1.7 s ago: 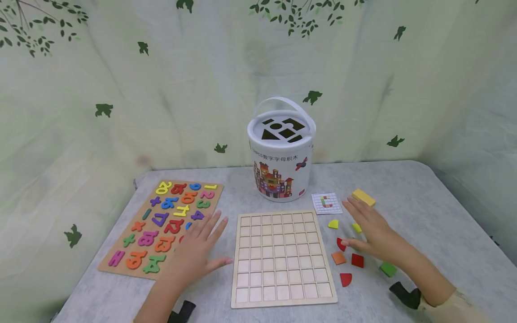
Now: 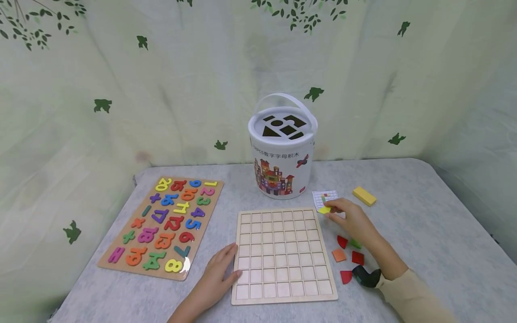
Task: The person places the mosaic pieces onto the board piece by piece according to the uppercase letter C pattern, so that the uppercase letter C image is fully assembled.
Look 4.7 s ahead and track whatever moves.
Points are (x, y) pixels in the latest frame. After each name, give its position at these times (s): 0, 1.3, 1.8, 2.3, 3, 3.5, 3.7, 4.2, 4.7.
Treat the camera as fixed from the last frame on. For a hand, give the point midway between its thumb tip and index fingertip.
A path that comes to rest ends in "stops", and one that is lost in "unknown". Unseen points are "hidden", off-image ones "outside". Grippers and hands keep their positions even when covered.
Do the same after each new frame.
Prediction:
yellow quarter-circle tile: (325, 210) (267, 227) stops
red square tile: (358, 257) (358, 257) (358, 257) hidden hidden (358, 258) (358, 259) (349, 252) (300, 223)
right hand: (317, 211) (258, 226) (259, 227) (272, 215) (331, 240) (342, 257) (344, 259) (336, 253) (290, 223)

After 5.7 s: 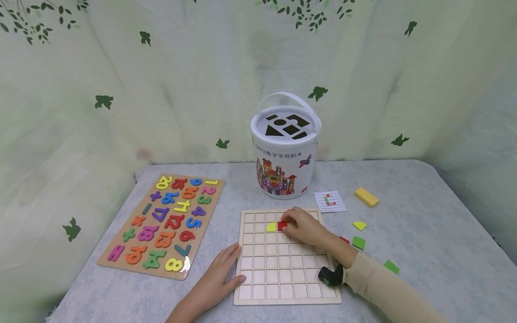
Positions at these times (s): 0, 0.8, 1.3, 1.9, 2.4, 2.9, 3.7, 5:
yellow quarter-circle tile: (359, 225) (359, 225) (359, 225) (360, 227) (344, 214) (301, 205) (294, 225) (292, 227)
right hand: (273, 225) (289, 214) (337, 219) (347, 228) (333, 214) (291, 206) (283, 224) (319, 216)

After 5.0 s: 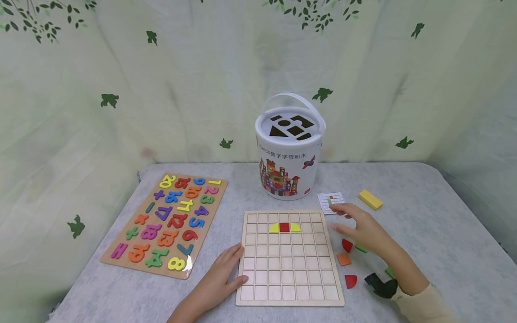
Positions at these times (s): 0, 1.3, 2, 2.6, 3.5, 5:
green square tile: (360, 248) (333, 226) (279, 231) (276, 238) stops
right hand: (323, 218) (324, 228) (270, 232) (267, 238) (302, 226) (381, 276)

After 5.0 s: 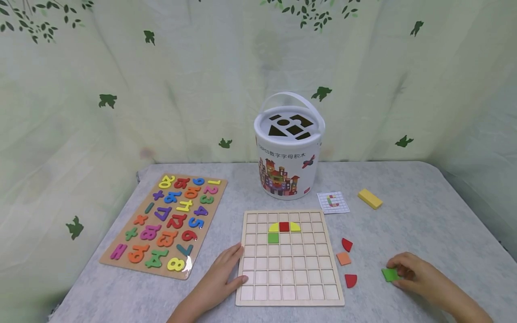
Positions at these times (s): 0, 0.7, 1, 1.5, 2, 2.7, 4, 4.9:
green square tile: (390, 275) (345, 238) (306, 232) (279, 244) (276, 249) stops
red quarter-circle tile: (347, 244) (347, 244) (347, 244) (347, 244) (347, 244) (347, 244) (348, 241) (297, 251)
right hand: (382, 275) (335, 241) (298, 233) (270, 245) (271, 249) (270, 250) (339, 244) (289, 254)

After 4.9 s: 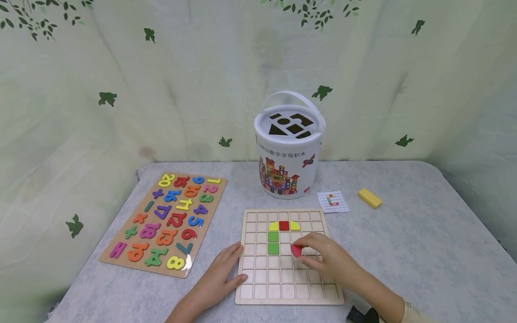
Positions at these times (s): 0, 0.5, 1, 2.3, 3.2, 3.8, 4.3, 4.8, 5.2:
red quarter-circle tile: (296, 250) (278, 262) (274, 260) stops
orange square tile: (344, 256) (344, 256) (344, 256) (344, 256) (294, 257) (286, 261) stops
right hand: (289, 253) (269, 263) (264, 261) (332, 256) (284, 257) (279, 260) (294, 250) (334, 271) (336, 279)

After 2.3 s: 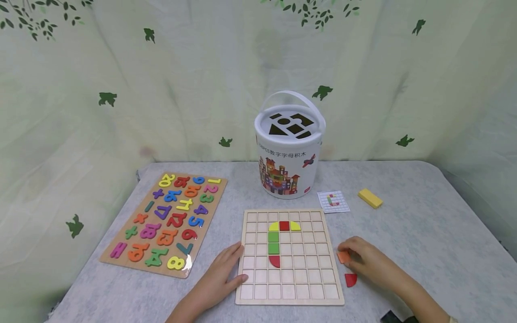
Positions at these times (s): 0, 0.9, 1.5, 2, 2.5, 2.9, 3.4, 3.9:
orange square tile: (344, 257) (295, 257) (286, 261) stops
red quarter-circle tile: (351, 279) (351, 279) (351, 279) (351, 279) (351, 279) (350, 278) (328, 262) (300, 261)
right hand: (332, 257) (284, 257) (279, 261) (294, 250) (334, 272) (336, 279) (316, 261) (288, 261)

